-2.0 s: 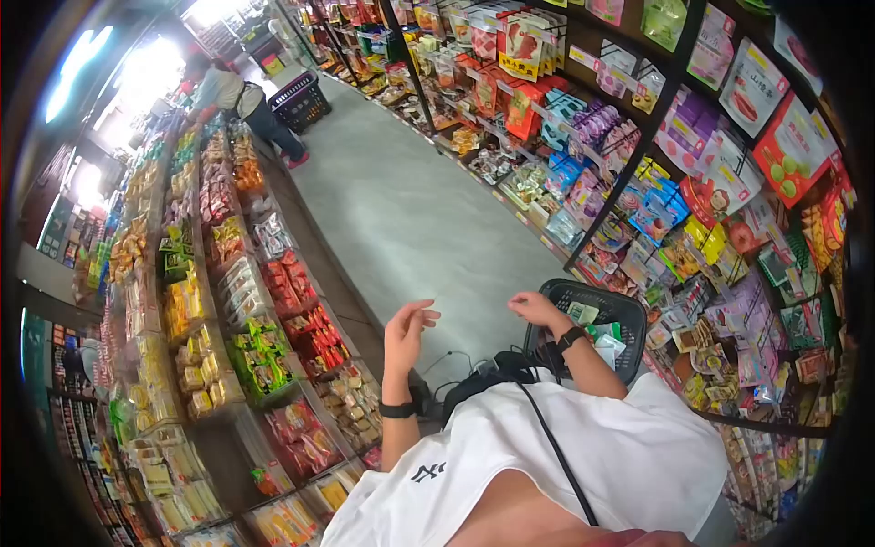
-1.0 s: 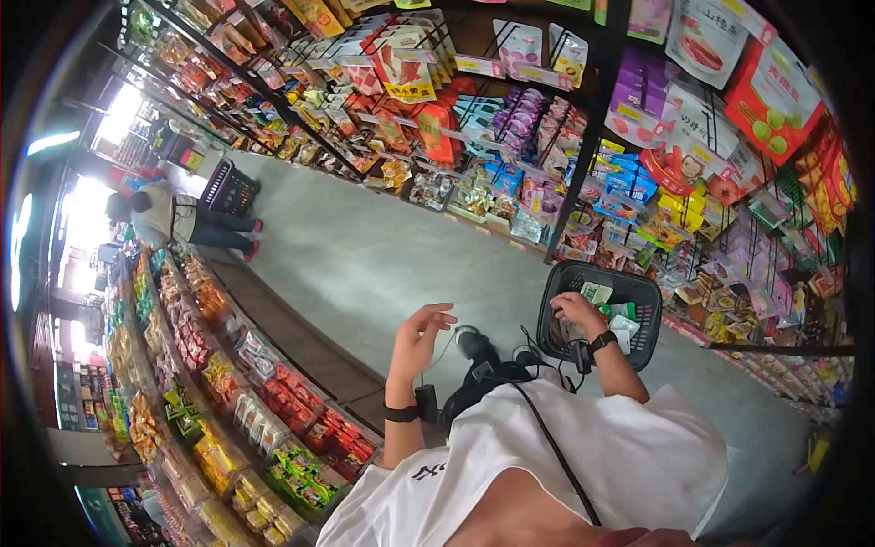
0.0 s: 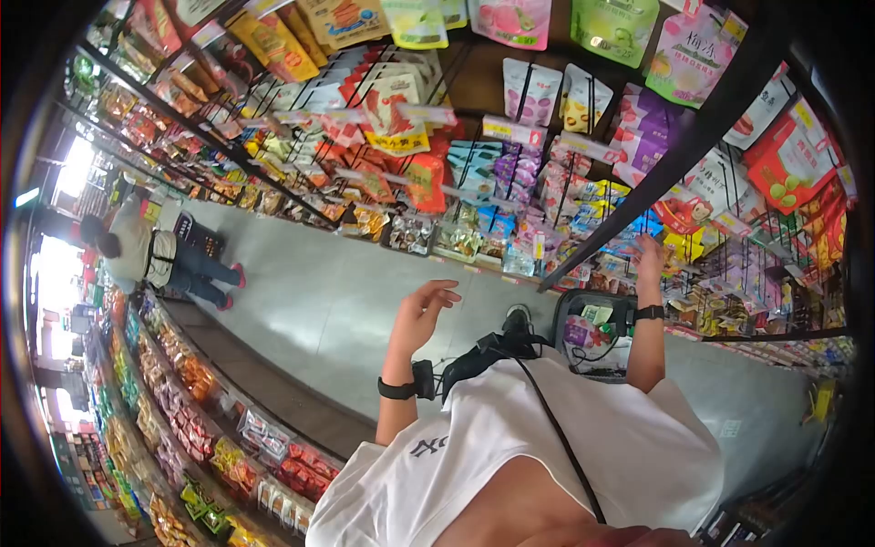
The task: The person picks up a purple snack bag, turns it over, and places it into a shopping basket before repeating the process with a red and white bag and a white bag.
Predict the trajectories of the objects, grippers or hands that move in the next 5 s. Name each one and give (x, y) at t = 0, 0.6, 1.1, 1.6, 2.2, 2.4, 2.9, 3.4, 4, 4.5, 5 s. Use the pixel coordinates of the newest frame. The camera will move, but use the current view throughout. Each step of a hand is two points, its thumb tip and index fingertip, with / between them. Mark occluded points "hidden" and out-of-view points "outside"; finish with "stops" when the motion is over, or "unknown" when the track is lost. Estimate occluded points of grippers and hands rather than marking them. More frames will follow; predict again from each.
purple snack bag: (644, 144) (652, 166) (663, 205) (662, 276) (546, 433) (593, 504) outside (716, 526) (736, 543) (762, 513) (790, 456)
left hand: (442, 293)/(454, 287) (465, 213)/(479, 203) (423, 212)/(437, 205) (414, 238)/(431, 235) (525, 405)/(568, 369) (572, 477)/(585, 463) (642, 506)/(633, 495) (711, 491)/(695, 487) (733, 517)/(720, 514) (755, 490)/(742, 490) (780, 439)/(765, 443)
right hand: (646, 236)/(642, 233) (650, 203)/(654, 196) (667, 245)/(666, 242) (665, 314)/(657, 312) (565, 410)/(559, 397) (584, 483)/(582, 461) outside/(635, 537) (687, 534)/(692, 527) (716, 546)/(720, 539) (746, 516)/(748, 508) (776, 460)/(776, 452)

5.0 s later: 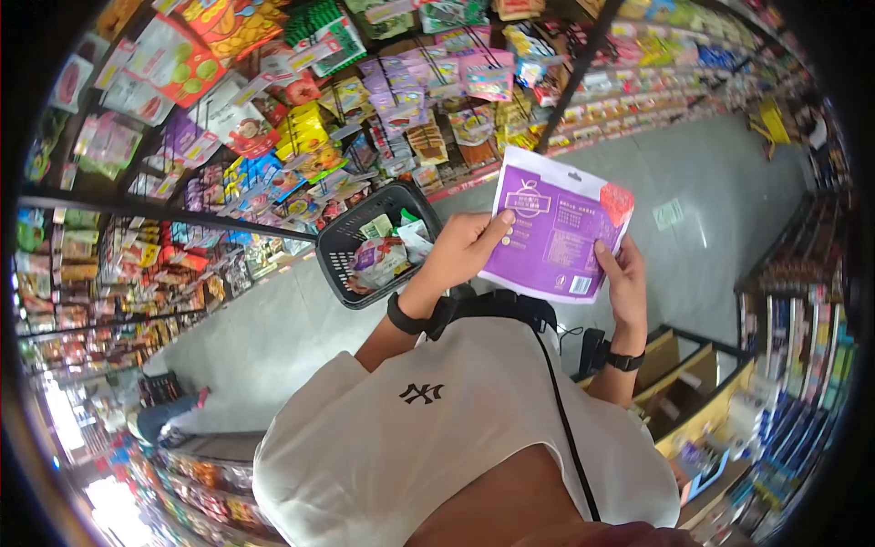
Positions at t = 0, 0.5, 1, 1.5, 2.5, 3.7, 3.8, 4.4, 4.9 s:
purple snack bag: (556, 228) (571, 159) (512, 165) (391, 230) (324, 213) (285, 213) (284, 213) (291, 217) (295, 217)
left hand: (511, 214)/(500, 239) (534, 164)/(526, 196) (478, 190)/(478, 222) (371, 273)/(385, 285) (307, 244)/(299, 241) (269, 237)/(265, 232) (267, 236)/(263, 231) (274, 240)/(270, 237) (276, 238)/(273, 239)
right hand: (599, 242)/(597, 228) (607, 158)/(596, 141) (549, 152)/(534, 134) (424, 207)/(404, 189) (350, 182)/(354, 179) (305, 188)/(312, 184) (305, 189)/(312, 184) (314, 192)/(320, 187) (318, 193)/(323, 187)

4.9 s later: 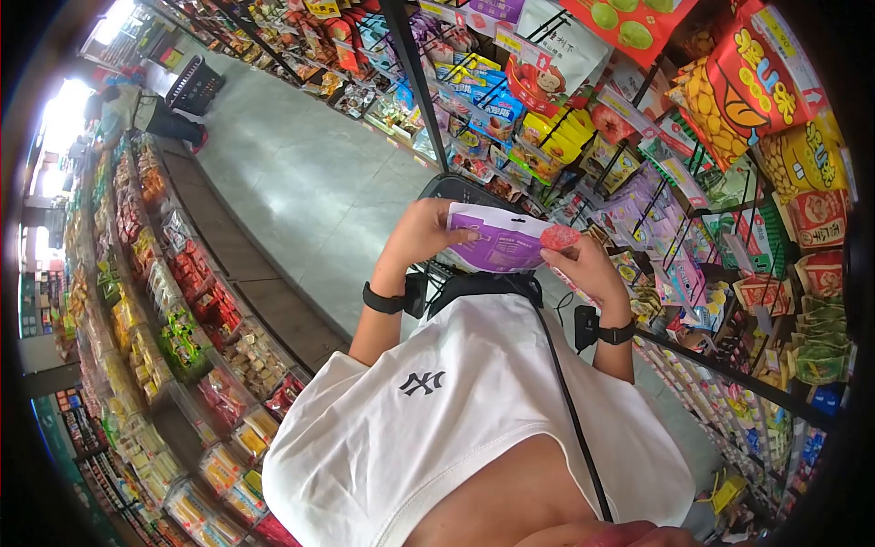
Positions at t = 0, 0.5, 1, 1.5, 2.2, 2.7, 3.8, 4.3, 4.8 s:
purple snack bag: (506, 238) (509, 238) (507, 239) (508, 239) (508, 237) (507, 238) (505, 242) (491, 226) (482, 270)
left hand: (475, 235)/(469, 224) (480, 234)/(472, 223) (479, 237)/(471, 225) (481, 237)/(472, 225) (477, 238)/(473, 222) (479, 236)/(472, 224) (479, 240)/(472, 225) (465, 218)/(461, 208) (463, 267)/(466, 265)
right hand: (543, 254)/(545, 244) (546, 255)/(546, 245) (545, 254)/(547, 246) (546, 254)/(545, 245) (544, 252)/(544, 243) (544, 254)/(545, 243) (545, 256)/(543, 246) (527, 232)/(529, 231) (502, 268)/(499, 265)

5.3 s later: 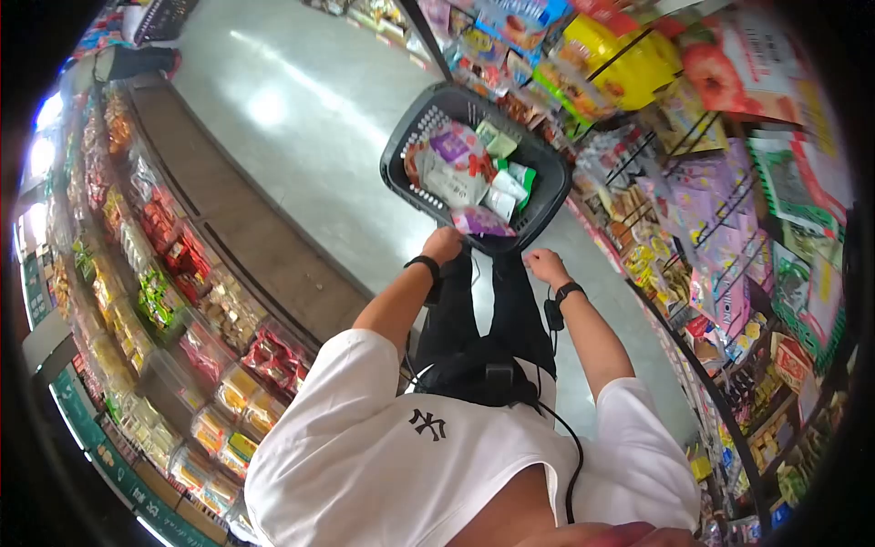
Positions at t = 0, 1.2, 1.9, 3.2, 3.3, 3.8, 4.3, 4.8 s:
red and white snack bag: outside outside outside outside outside (193, 203) (144, 387) (343, 508)
left hand: (459, 243)/(462, 238) (186, 382)/(186, 369) (179, 337)/(185, 326) (118, 201)/(126, 187) (117, 208)/(127, 196) (157, 250)/(169, 234) (209, 352)/(235, 311) (320, 402)/(358, 387)
right hand: (527, 255)/(525, 258) (318, 278)/(320, 272) (548, 85)/(565, 77) (636, 97)/(621, 96) (612, 111)/(598, 108) (321, 260)/(329, 255) (198, 390)/(200, 392) (423, 508)/(431, 482)

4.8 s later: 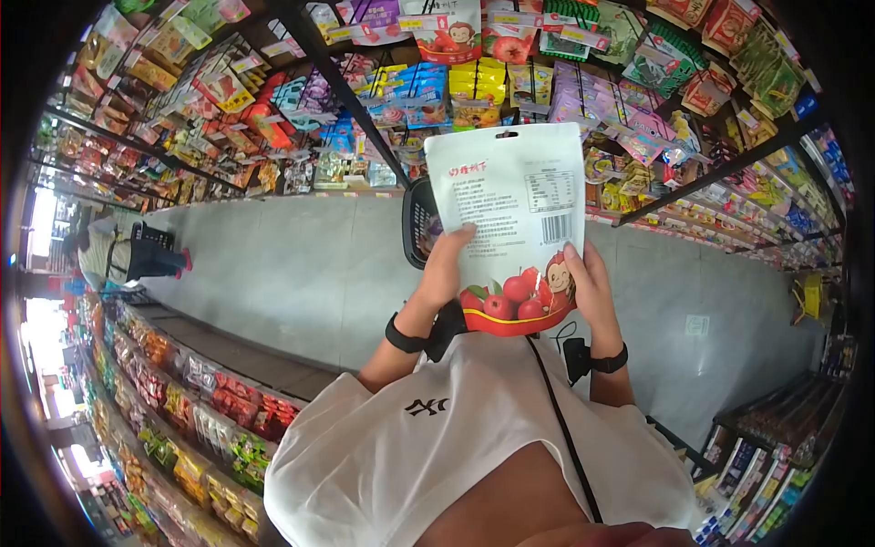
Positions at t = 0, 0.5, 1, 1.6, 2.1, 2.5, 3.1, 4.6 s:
red and white snack bag: (510, 227) (496, 154) (523, 108) (553, 105) (478, 153) (439, 179) (422, 194) (426, 203)
left hand: (461, 233)/(476, 226) (466, 169)/(478, 173) (495, 129)/(500, 135) (531, 128)/(529, 139) (461, 177)/(462, 181) (429, 200)/(433, 200) (413, 212)/(420, 210) (421, 221)/(425, 218)
right hand: (567, 244)/(556, 237) (550, 185)/(543, 189) (561, 138)/(554, 143) (581, 128)/(573, 131) (520, 166)/(517, 174) (490, 189)/(487, 192) (475, 195)/(472, 200) (477, 204)/(475, 205)

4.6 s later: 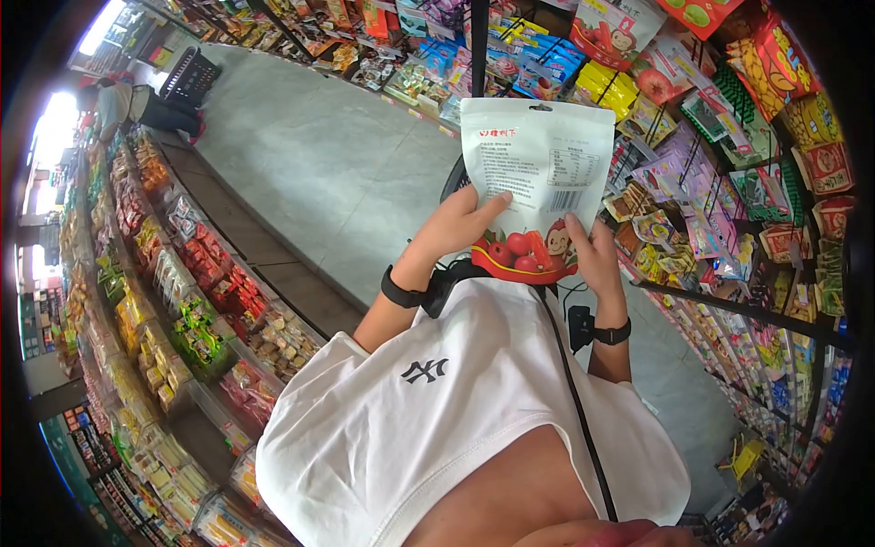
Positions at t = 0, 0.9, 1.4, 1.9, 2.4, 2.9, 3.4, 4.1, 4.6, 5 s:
red and white snack bag: (533, 190) (536, 192) (538, 190) (559, 189) (558, 186) (552, 195) stops
left hand: (508, 199)/(509, 195) (510, 198)/(511, 197) (513, 198)/(509, 204) (521, 199)/(521, 197) (519, 198)/(520, 193) (516, 198)/(518, 187) (510, 202)/(522, 193) (512, 216)/(516, 214) (520, 253)/(518, 255) (520, 180)/(520, 178)
right hand: (569, 216)/(561, 212) (569, 217)/(562, 217) (571, 215)/(562, 214) (589, 208)/(584, 198) (587, 204)/(582, 196) (583, 208)/(581, 196) (581, 215)/(577, 201) (555, 227)/(549, 219) (559, 257)/(555, 256) (585, 208)/(580, 211)

